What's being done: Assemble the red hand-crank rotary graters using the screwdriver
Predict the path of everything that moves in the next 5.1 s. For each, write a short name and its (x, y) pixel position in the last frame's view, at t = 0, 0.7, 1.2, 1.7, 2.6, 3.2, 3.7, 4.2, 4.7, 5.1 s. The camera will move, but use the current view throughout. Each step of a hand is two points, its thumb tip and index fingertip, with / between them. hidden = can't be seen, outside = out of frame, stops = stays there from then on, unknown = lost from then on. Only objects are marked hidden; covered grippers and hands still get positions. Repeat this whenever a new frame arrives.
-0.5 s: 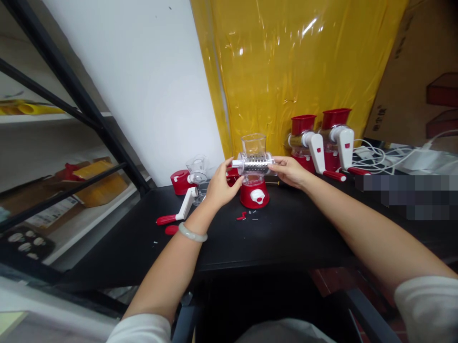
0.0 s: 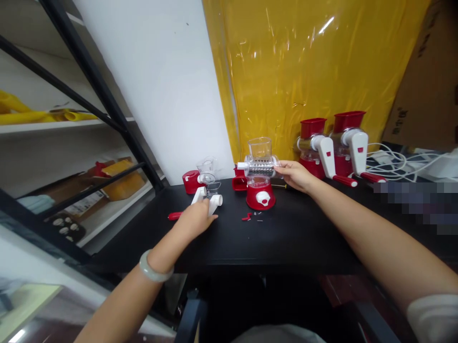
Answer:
metal grating drum: (260, 168) (261, 167) (261, 166) (261, 166) (262, 165) (262, 165) (259, 165) (251, 164) (261, 162) (263, 162)
white crank handle with red grip: (210, 207) (231, 175) (233, 177) (233, 176) (235, 179) (238, 177) (239, 183) (227, 145) (236, 149) (237, 174)
left hand: (215, 215)/(210, 207) (231, 185)/(228, 174) (233, 187)/(228, 172) (236, 187)/(228, 164) (237, 175)/(235, 165) (240, 183)/(234, 164) (223, 199)/(221, 195) (210, 132)/(213, 127) (219, 136)/(214, 131) (222, 194)/(219, 191)
right hand: (273, 168)/(270, 168) (272, 168)/(270, 171) (273, 167)/(269, 169) (272, 167)/(269, 169) (270, 168)/(271, 170) (269, 167)/(272, 172) (273, 168)/(272, 162) (267, 171)/(260, 175) (275, 164)/(272, 170) (276, 164)/(273, 168)

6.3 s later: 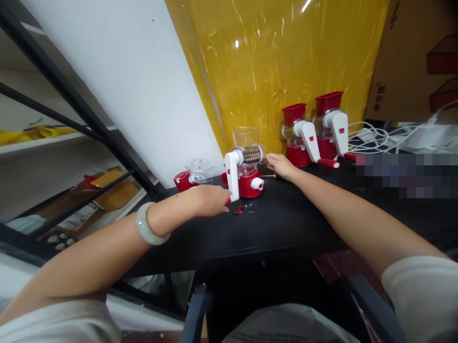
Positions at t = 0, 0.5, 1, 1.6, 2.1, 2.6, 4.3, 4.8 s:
rotary grater body with red base and clear hopper: (248, 170) (249, 168) (245, 171) (243, 176) (241, 178) (261, 145) (268, 153) (254, 149)
metal grating drum: (250, 155) (251, 155) (246, 158) (244, 159) (242, 159) (255, 127) (262, 140) (254, 138)
white crank handle with red grip: (232, 177) (231, 139) (212, 164) (223, 183) (226, 184) (277, 146) (277, 155) (267, 151)
white crank handle with red grip: (187, 204) (187, 204) (187, 204) (187, 204) (187, 204) (186, 209) (192, 204) (184, 192)
left hand: (228, 209)/(225, 202) (223, 118)/(216, 122) (200, 159)/(195, 168) (219, 208)/(214, 211) (219, 208)/(223, 207) (185, 187)/(190, 196) (192, 200)/(185, 203) (182, 198)/(179, 198)
right hand: (262, 155)/(261, 161) (262, 155)/(260, 161) (260, 157)/(255, 160) (252, 151)/(251, 154) (220, 149)/(234, 137) (251, 106)/(246, 98) (254, 132)/(252, 115) (238, 184)/(225, 174)

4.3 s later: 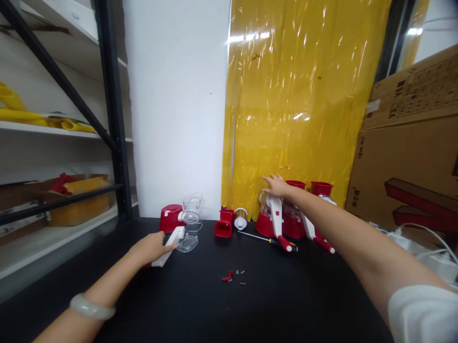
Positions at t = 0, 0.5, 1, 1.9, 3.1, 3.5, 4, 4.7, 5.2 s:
white crank handle with red grip: (169, 246) (169, 229) (224, 242) (225, 232) (229, 254) (229, 256) (231, 258) (232, 256) (231, 253)
small red latch: (228, 276) (228, 276) (228, 276) (228, 276) (242, 245) (243, 248) (243, 249) (244, 249) (245, 245)
left hand: (178, 244)/(166, 245) (173, 240)/(167, 237) (225, 253)/(222, 243) (223, 237)/(222, 238) (234, 237)/(236, 259) (237, 242)/(241, 247) (241, 246)/(245, 251) (241, 248)/(245, 249) (242, 245)/(240, 245)
right hand: (262, 191)/(263, 176) (246, 243)/(235, 227) (245, 249)/(241, 247) (233, 272)/(229, 272) (249, 244)/(246, 245) (248, 246)/(247, 249) (247, 251)/(248, 254) (246, 252)/(249, 252) (246, 251)/(247, 246)

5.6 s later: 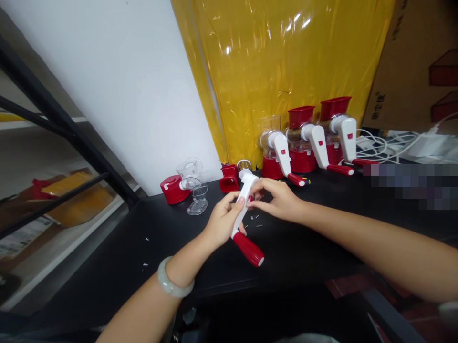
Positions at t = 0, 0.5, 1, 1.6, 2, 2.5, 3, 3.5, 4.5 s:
white crank handle with red grip: (240, 206) (244, 206) (240, 209) (227, 187) (232, 190) (240, 194) (242, 195) (242, 195) (245, 197)
small red latch: (250, 199) (249, 196) (248, 193) (230, 184) (236, 186) hidden hidden hidden hidden
small metal pin: (259, 226) (259, 226) (259, 226) (259, 226) (252, 210) (248, 201) (248, 200) (247, 200) hidden
left hand: (247, 199)/(249, 199) (245, 197)/(249, 198) (243, 206)/(251, 214) (236, 197)/(231, 197) (240, 201)/(233, 202) (247, 207)/(241, 207) (246, 209)/(242, 209) (246, 209)/(242, 210) (249, 213)/(247, 211)
right hand: (249, 206)/(253, 196) (251, 204)/(250, 177) (253, 200)/(254, 178) (260, 230)/(259, 226) (255, 213)/(254, 214) (249, 205)/(253, 203) (249, 205)/(254, 204) (249, 205)/(254, 205) (250, 209)/(254, 206)

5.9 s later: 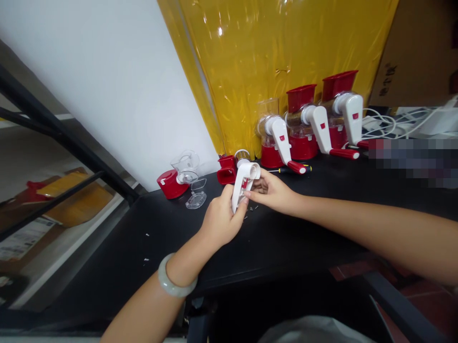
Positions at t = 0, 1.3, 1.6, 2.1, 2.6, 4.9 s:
white crank handle with red grip: (239, 186) (207, 174) (217, 175) (216, 174) (205, 172) (194, 168)
small red latch: (245, 184) (214, 172) (221, 174) (214, 172) (207, 170) (195, 167)
white crank cover strip: hidden (235, 190) (253, 179) (240, 187) (213, 184) (203, 177)
red food pusher: (226, 175) (226, 175) (226, 175) (226, 175) (226, 175) (264, 94)
left hand: (247, 200)/(242, 201) (211, 178)/(212, 183) (213, 178)/(221, 187) (224, 182)/(225, 184) (217, 187)/(209, 176) (204, 181)/(197, 175)
right hand: (245, 195)/(244, 177) (238, 174)/(244, 176) (245, 155)/(246, 158) (238, 166)/(237, 167) (238, 163)/(231, 157) (264, 86)/(261, 88)

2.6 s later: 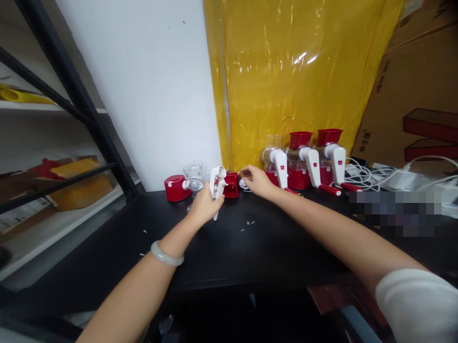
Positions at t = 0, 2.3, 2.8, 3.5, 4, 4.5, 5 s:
white crank handle with red grip: (215, 182) (206, 177) (205, 177) (205, 177) (205, 177) (206, 179) (227, 188)
small red latch: (217, 181) (207, 176) (206, 177) (207, 177) (206, 176) (207, 178) (229, 188)
white crank cover strip: (219, 194) (210, 186) (211, 184) (211, 183) (211, 182) (211, 185) (233, 195)
red food pusher: (230, 190) (272, 131) (274, 124) (270, 128) (269, 135) (269, 143) (274, 141)
left hand: (223, 197)/(217, 186) (212, 190)/(207, 184) (211, 190)/(206, 184) (211, 189)/(205, 183) (211, 189)/(206, 183) (213, 189)/(207, 183) (233, 201)/(229, 194)
right hand: (243, 180)/(238, 174) (273, 125)/(270, 125) (276, 118)/(278, 115) (272, 121)/(269, 125) unknown

